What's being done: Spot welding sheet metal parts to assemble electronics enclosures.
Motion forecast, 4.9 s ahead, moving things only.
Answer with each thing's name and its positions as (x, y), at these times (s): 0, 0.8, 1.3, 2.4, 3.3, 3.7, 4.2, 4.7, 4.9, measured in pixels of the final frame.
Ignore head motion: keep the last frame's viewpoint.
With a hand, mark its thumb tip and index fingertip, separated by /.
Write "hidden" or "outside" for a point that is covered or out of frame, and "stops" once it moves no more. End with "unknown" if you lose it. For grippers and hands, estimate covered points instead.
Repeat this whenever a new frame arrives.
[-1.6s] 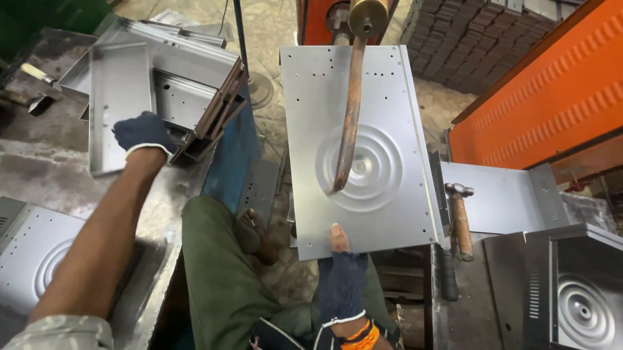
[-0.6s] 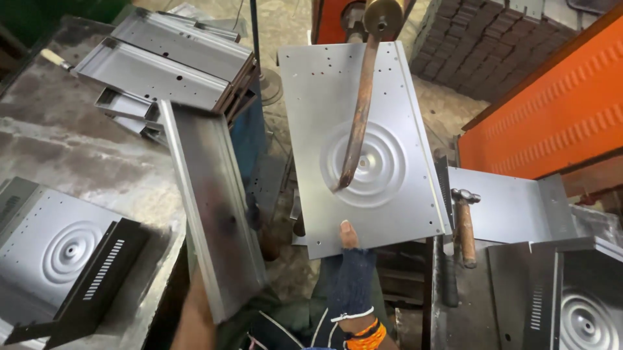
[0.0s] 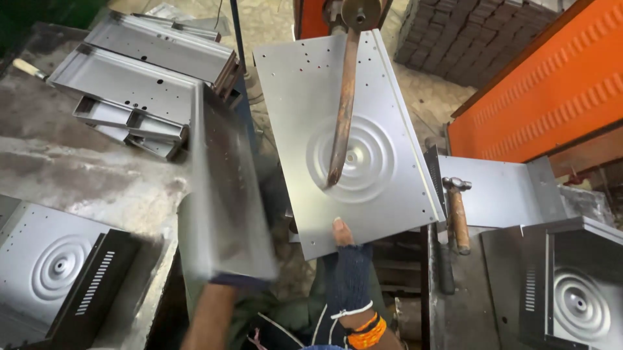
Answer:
metal chassis with embossed rings: (347, 144) (338, 144) (341, 143) (345, 106) (350, 98) (331, 127) (345, 149) (396, 134) (400, 132)
narrow flanged metal side panel: (229, 185) (262, 165) (261, 149) (273, 114) (283, 109) (275, 162) (322, 216) (384, 209) (392, 206)
left hand: (243, 187)/(258, 185) (250, 167)/(274, 173) (252, 157)/(282, 151) (303, 144)/(296, 124) (312, 130)/(284, 96) (329, 191)/(275, 162) (203, 149)/(219, 127) (291, 151)/(283, 128) (297, 155)/(287, 132)
right hand: (339, 223)/(339, 214) (342, 220)/(337, 210) (340, 216)/(343, 202) (366, 165)/(370, 151) (371, 155)/(375, 139) (391, 185)/(389, 167) (437, 186)/(426, 167) (489, 158)/(474, 155) (496, 153)/(485, 150)

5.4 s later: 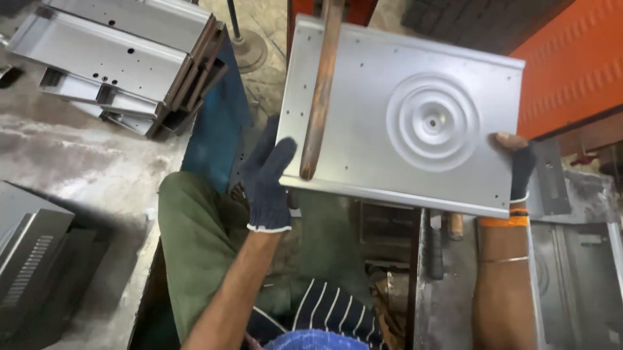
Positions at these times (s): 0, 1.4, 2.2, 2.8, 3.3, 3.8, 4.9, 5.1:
metal chassis with embossed rings: (404, 117) (373, 106) (317, 107) (270, 91) (280, 96) (345, 116) (370, 163) (367, 164)
narrow flanged metal side panel: (392, 197) (362, 189) (306, 193) (260, 176) (271, 173) (278, 162) (299, 175) (298, 176)
left hand: (286, 143)/(277, 117) (298, 187)/(278, 154) (238, 184)/(188, 122) (191, 169)/(147, 112) (131, 150)/(155, 118) (258, 147)/(256, 141) (294, 111)/(302, 128) (296, 113)/(301, 130)
right hand: (503, 131)/(488, 132) (506, 119)/(484, 120) (422, 116)/(404, 110) (375, 103)/(364, 90) (390, 106)/(382, 93) (398, 162)/(389, 154) (345, 127)/(369, 147) (343, 128)/(366, 147)

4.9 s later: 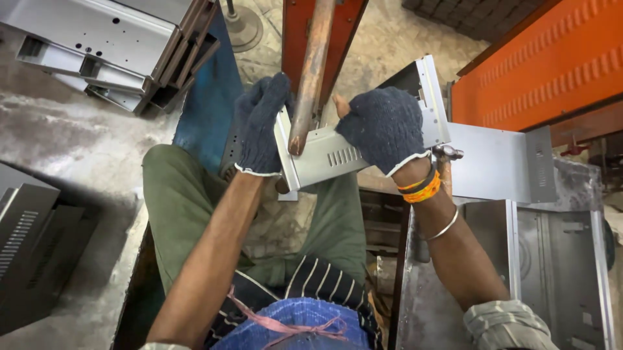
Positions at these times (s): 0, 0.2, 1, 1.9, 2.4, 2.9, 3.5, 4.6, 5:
metal chassis with embossed rings: (358, 141) (356, 142) (357, 145) (359, 147) (351, 115) (350, 115) (354, 121) (372, 211) (288, 221)
narrow flanged metal side panel: (285, 151) (284, 152) (287, 155) (293, 157) (283, 122) (281, 125) (284, 132) (260, 200) (279, 205)
left hand: (281, 81)/(289, 102) (283, 84)/(288, 103) (287, 88)/(291, 102) (292, 90)/(295, 102) (276, 54)/(283, 71) (274, 54)/(281, 72) (277, 66)/(281, 79) (131, 163)/(171, 147) (155, 177)/(170, 188)
right hand: (334, 102)/(359, 124) (332, 103)/(356, 125) (335, 103)/(360, 128) (340, 107)/(362, 130) (332, 79)/(356, 97) (328, 76)/(350, 92) (331, 82)/(351, 99) (394, 174)/(377, 200) (430, 184)/(413, 169)

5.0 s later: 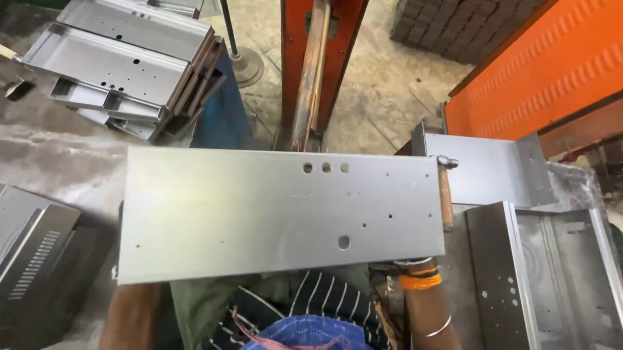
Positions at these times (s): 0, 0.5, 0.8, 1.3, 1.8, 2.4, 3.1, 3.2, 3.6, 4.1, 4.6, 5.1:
metal chassis with embossed rings: (292, 228) (239, 174) (231, 124) (233, 110) (245, 99) (247, 81) (237, 106) (235, 109) (278, 198) (546, 231) (607, 263) (543, 269)
narrow flanged metal side panel: (282, 214) (319, 190) (302, 156) (303, 148) (312, 144) (316, 123) (309, 150) (308, 152) (358, 198) (604, 308) outside (575, 325)
left hand: (168, 190)/(181, 201) (279, 136)/(250, 159) (270, 106)/(250, 127) (273, 103)/(253, 120) (282, 101)/(258, 119) (289, 82)/(267, 100) (288, 100)/(265, 114) (286, 104)/(267, 116) (294, 153)/(278, 173) (490, 290)/(508, 272) (447, 254)/(445, 249) (293, 198)/(289, 194)
right hand: (425, 187)/(409, 175) (357, 144)/(330, 134) (319, 104)/(312, 119) (325, 105)/(328, 127) (333, 111)/(329, 115) (339, 85)/(329, 107) (339, 112)/(330, 131) (340, 113)/(329, 133) (360, 128)/(359, 160) outside (594, 262)/(573, 281) (279, 228)/(281, 217)

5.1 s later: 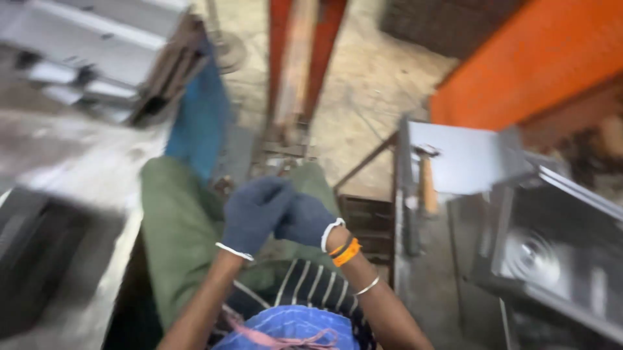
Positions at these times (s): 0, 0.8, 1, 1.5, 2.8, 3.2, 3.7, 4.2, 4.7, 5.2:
metal chassis with embossed rings: (34, 248) outside outside (294, 34) (322, 110) (317, 114) (313, 114) (303, 113) (310, 120) (309, 120)
narrow flanged metal side panel: (78, 37) (78, 37) (78, 37) (78, 37) (78, 37) (119, 88) (69, 175) (198, 245) (240, 178) (235, 143)
left hand: (287, 191)/(282, 187) (22, 261)/outside (19, 264)/outside (270, 173)/(259, 139) (202, 118)/(192, 107) (169, 126)/(168, 132) (171, 160)/(163, 159) (248, 236)/(245, 242) (223, 174)/(251, 190) (215, 135)/(250, 136)
right hand: (273, 222)/(275, 211) (33, 257)/outside (9, 251)/outside (328, 135)/(315, 126) (301, 198)/(299, 193) (304, 195)/(302, 186) (301, 195)/(311, 182) (301, 190)/(306, 176) (308, 193)/(309, 180) (312, 196)/(307, 186)

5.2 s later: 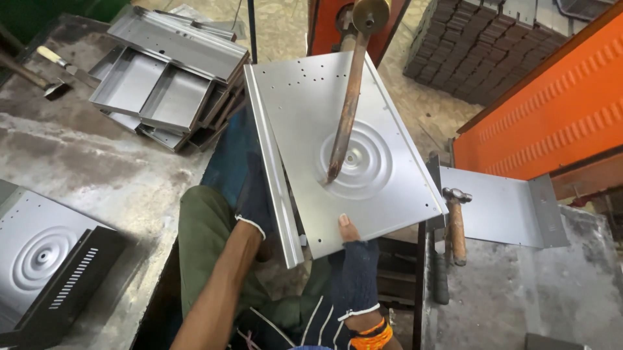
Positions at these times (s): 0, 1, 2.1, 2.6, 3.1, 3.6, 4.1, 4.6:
metal chassis with embossed rings: (346, 151) (347, 116) (340, 118) (322, 147) (391, 139) (409, 135) (417, 128) (425, 138)
narrow flanged metal side panel: (273, 165) (284, 124) (279, 136) (305, 215) (380, 206) (401, 202) (415, 193) (425, 205)
left hand: (254, 156)/(284, 160) (310, 156)/(311, 144) (313, 181)/(308, 165) (201, 167)/(193, 151) (295, 156)/(284, 131) (310, 159)/(300, 131) (350, 197)/(314, 133) (361, 211)/(312, 150)
right hand: (344, 223)/(338, 213) (348, 190)/(348, 179) (360, 196)/(364, 178) (405, 198)/(394, 178) (481, 182)/(471, 183) (499, 175)/(491, 177) (511, 162)/(498, 157) (505, 164)/(496, 149)

